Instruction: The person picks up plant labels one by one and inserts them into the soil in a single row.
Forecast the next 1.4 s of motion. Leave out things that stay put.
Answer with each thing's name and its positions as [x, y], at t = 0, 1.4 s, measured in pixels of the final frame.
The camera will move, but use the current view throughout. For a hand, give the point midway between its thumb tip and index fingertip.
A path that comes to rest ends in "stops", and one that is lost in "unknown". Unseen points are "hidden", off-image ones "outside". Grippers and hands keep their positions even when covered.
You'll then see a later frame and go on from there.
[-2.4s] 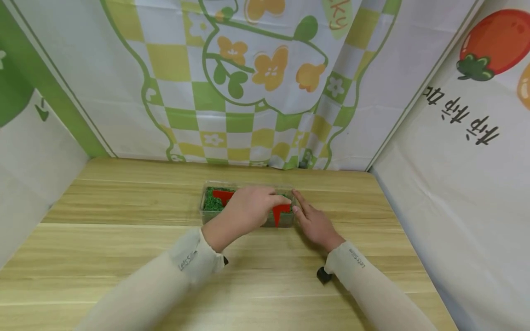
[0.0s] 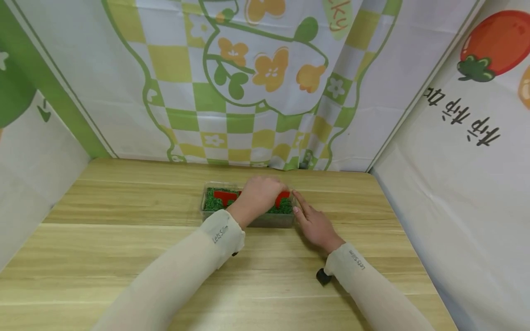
left hand: [276, 191] [245, 178]

